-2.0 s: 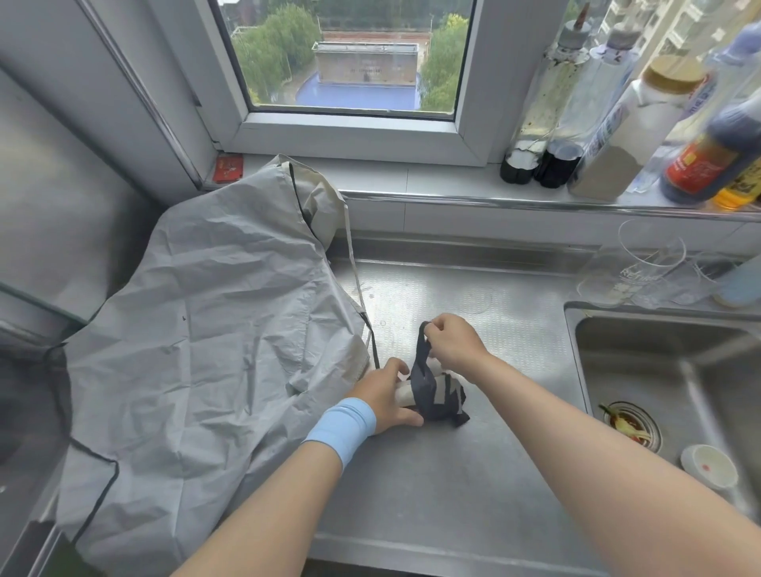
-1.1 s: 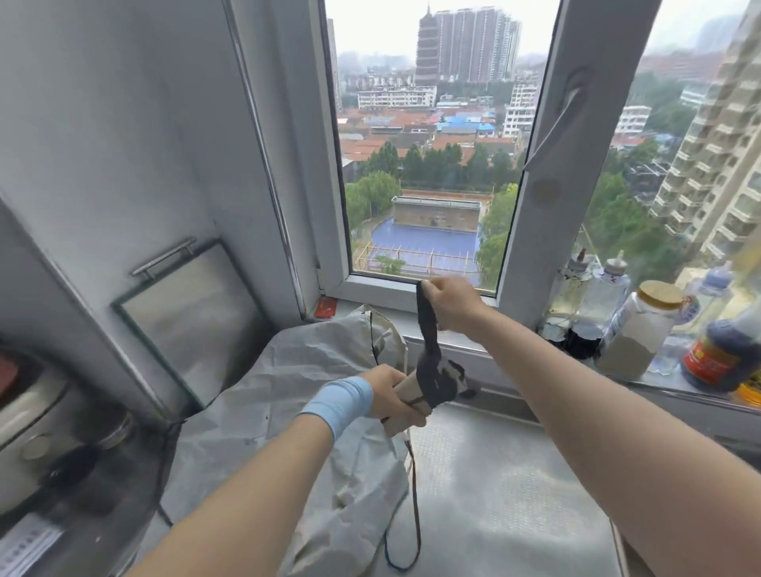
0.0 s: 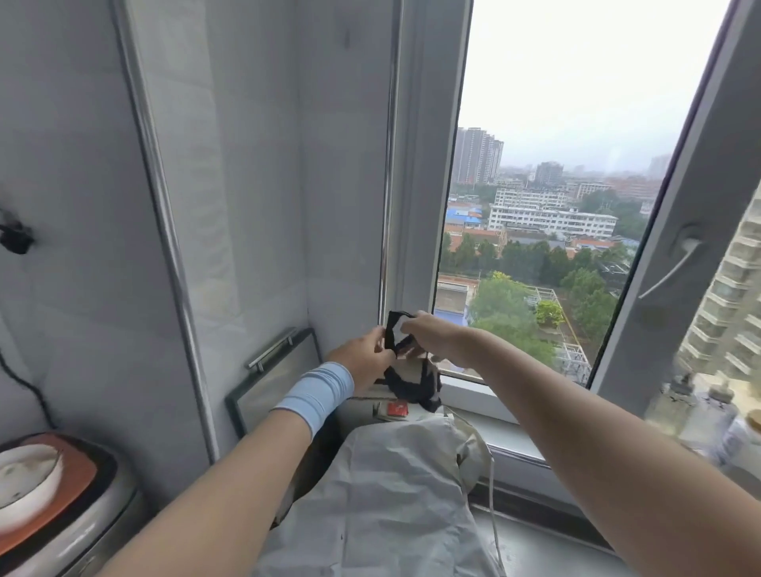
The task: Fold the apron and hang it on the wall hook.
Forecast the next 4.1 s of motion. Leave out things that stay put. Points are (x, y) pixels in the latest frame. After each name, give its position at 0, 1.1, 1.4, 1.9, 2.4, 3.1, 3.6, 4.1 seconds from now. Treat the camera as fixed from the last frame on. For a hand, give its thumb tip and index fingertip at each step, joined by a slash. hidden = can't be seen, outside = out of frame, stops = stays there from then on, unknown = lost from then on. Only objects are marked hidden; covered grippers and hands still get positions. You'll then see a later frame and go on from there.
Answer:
rolled beige apron with black strap: (409, 376) (358, 131) (352, 94) (352, 120) (345, 128) (357, 147) (354, 156) (343, 152)
left hand: (389, 350)/(389, 344) (329, 72)/(326, 96) (320, 39)/(319, 56) (332, 71)/(329, 93) (331, 111)/(337, 126) (351, 137)/(350, 125) (350, 142)/(349, 137) (351, 138)/(342, 151)
right hand: (404, 329)/(402, 336) (365, 45)/(361, 53) (360, 4)/(356, 12) (357, 39)/(360, 51) (360, 115)/(357, 138) (369, 159)/(368, 147) (367, 181)/(365, 149) (358, 162)/(357, 131)

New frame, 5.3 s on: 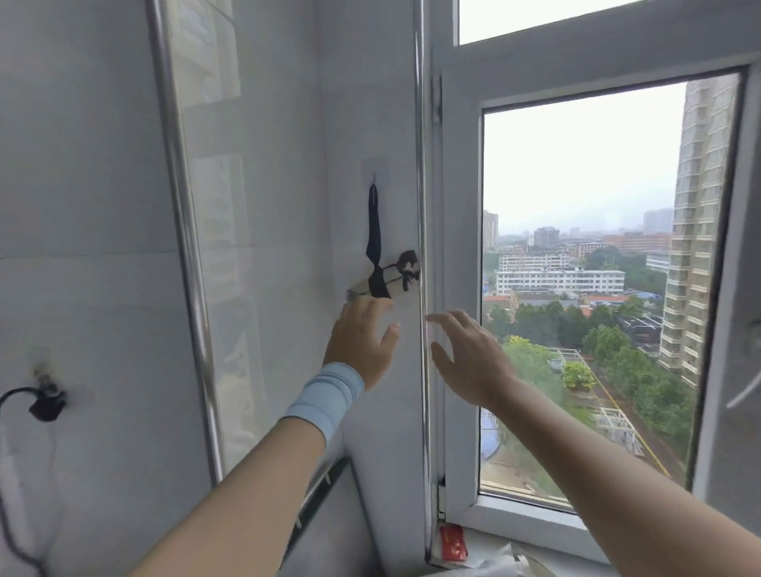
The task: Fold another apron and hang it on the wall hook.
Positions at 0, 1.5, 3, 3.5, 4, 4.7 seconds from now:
left hand: (393, 324)/(390, 307) outside outside outside outside outside
right hand: (435, 344)/(428, 318) outside outside outside outside outside

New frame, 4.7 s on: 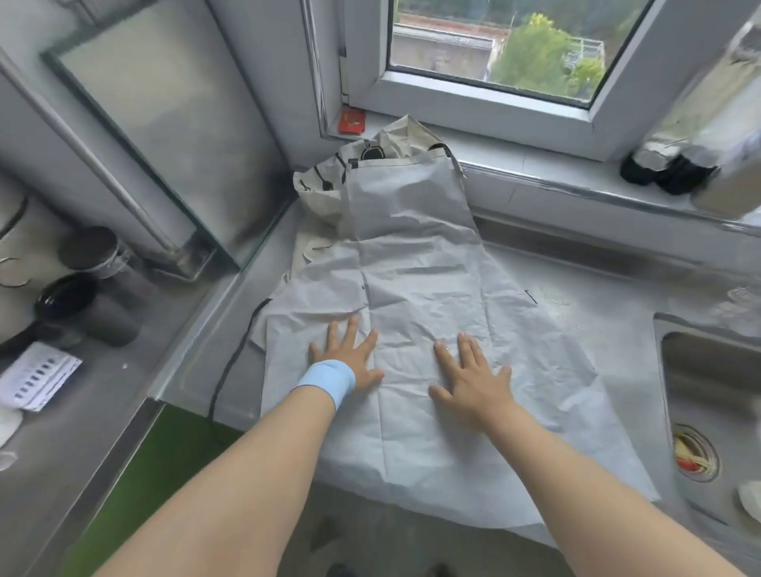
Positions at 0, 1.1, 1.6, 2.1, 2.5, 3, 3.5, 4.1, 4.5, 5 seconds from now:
beige apron with grey lining and black straps: (422, 351) (463, 303) (477, 271) (484, 295) (483, 308) (464, 321) (465, 325) (520, 334) (520, 330) (499, 316)
left hand: (380, 370)/(374, 329) (454, 170)/(470, 155) (462, 140)/(482, 95) (419, 306)/(417, 268) (415, 295)/(414, 263) (308, 346)/(298, 318) (330, 353)/(332, 336) (508, 406)/(499, 380) (457, 332)/(462, 320) (407, 297)/(419, 286)
right hand: (433, 384)/(440, 340) (501, 182)/(492, 180) (517, 156)/(509, 104) (432, 288)/(437, 257) (416, 316)/(424, 291) (406, 391)/(406, 370) (385, 383)/(392, 358) (527, 388)/(515, 390) (510, 371)/(493, 327) (467, 304)/(451, 291)

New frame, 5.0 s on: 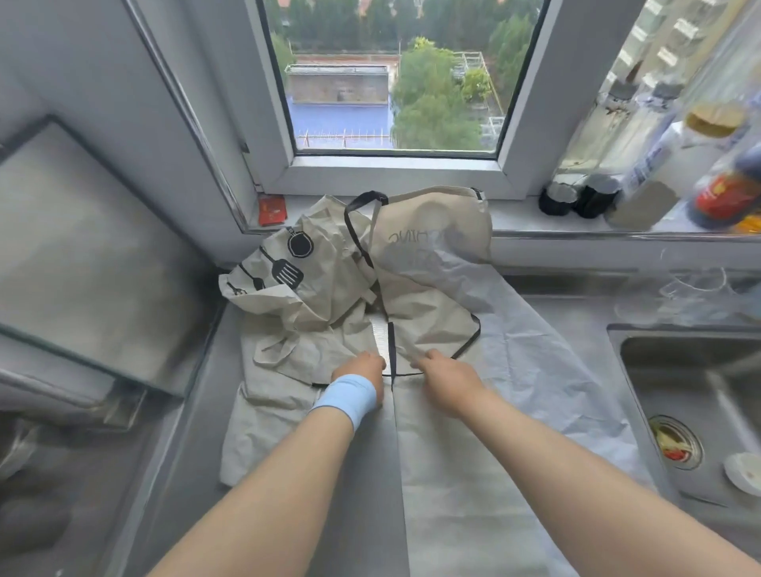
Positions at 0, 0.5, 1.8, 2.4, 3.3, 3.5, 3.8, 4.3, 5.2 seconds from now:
beige apron with grey lining and black straps: (470, 381) (461, 389) (498, 392) (525, 424) (456, 423) (457, 419) (459, 396) (473, 405) (450, 377)
left hand: (374, 387)/(383, 367) (426, 365)/(423, 374) (550, 495)/(534, 438) (566, 444)/(554, 447) (418, 552)/(404, 512) (422, 514)/(407, 485) (490, 445)/(489, 429) (496, 355)/(496, 361) (452, 375)/(449, 347)
right hand: (436, 377)/(416, 364) (459, 340)/(453, 339) (616, 463)/(639, 434) (568, 491)/(561, 472) (501, 499)/(484, 470) (543, 451)/(541, 416) (545, 433)/(540, 433) (512, 328)/(504, 327) (463, 333)/(454, 328)

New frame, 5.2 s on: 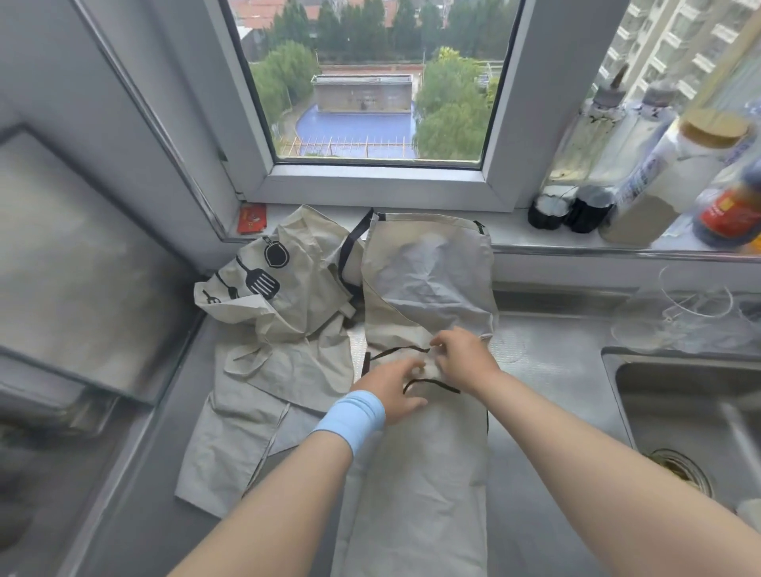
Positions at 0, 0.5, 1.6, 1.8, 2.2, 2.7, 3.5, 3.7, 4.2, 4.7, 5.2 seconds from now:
beige apron with grey lining and black straps: (422, 399) (418, 393) (416, 390) (419, 389) (426, 378) (424, 371) (423, 360) (439, 361) (439, 379) (427, 419) (426, 439)
left hand: (422, 397)/(423, 366) (388, 353)/(390, 355) (410, 356)/(412, 344) (441, 321)/(447, 308) (441, 325)/(449, 321) (467, 279)/(449, 280) (439, 246)/(433, 253) (440, 235)/(435, 235) (401, 391)/(402, 354) (375, 422)/(378, 400) outside/(410, 551)
right hand: (439, 352)/(432, 346) (474, 358)/(467, 364) (462, 373)/(450, 351) (480, 327)/(489, 316) (474, 328)/(473, 322) (447, 311)/(452, 315) (458, 309)/(446, 309) (474, 293)/(467, 307) (440, 379)/(438, 333) (436, 439)/(427, 395) outside/(429, 569)

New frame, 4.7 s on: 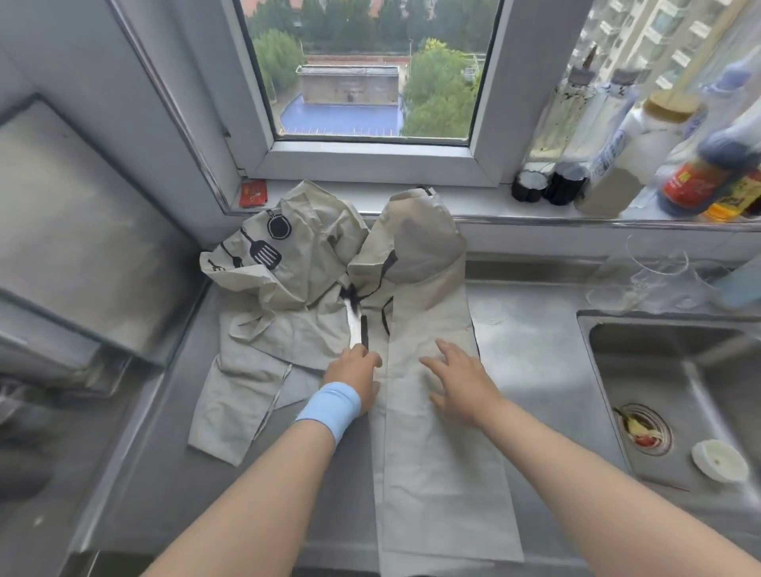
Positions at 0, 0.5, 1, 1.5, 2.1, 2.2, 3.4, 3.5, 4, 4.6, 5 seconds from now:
beige apron with grey lining and black straps: (422, 375) (422, 388) (423, 425) (429, 462) (415, 399) (414, 395) (403, 398) (403, 391) (410, 377) (396, 360) (397, 362)
left hand: (375, 378)/(377, 360) (407, 553)/(409, 487) (396, 553)/(401, 558) (385, 452)/(380, 458) (363, 375)/(363, 363) (347, 364)/(353, 361) (333, 367)/(331, 371) (340, 338)/(346, 339) (364, 308)/(375, 308) (371, 274)/(357, 267) (350, 277)/(344, 296)
right hand: (431, 393)/(422, 355) outside/(426, 499) (453, 566)/(462, 563) (499, 463)/(493, 469) (442, 356)/(423, 337) (418, 339)/(398, 329) (400, 324)/(377, 323) (419, 327)/(399, 322) (409, 301)/(397, 280) (375, 263)/(375, 251) (365, 255)/(362, 256)

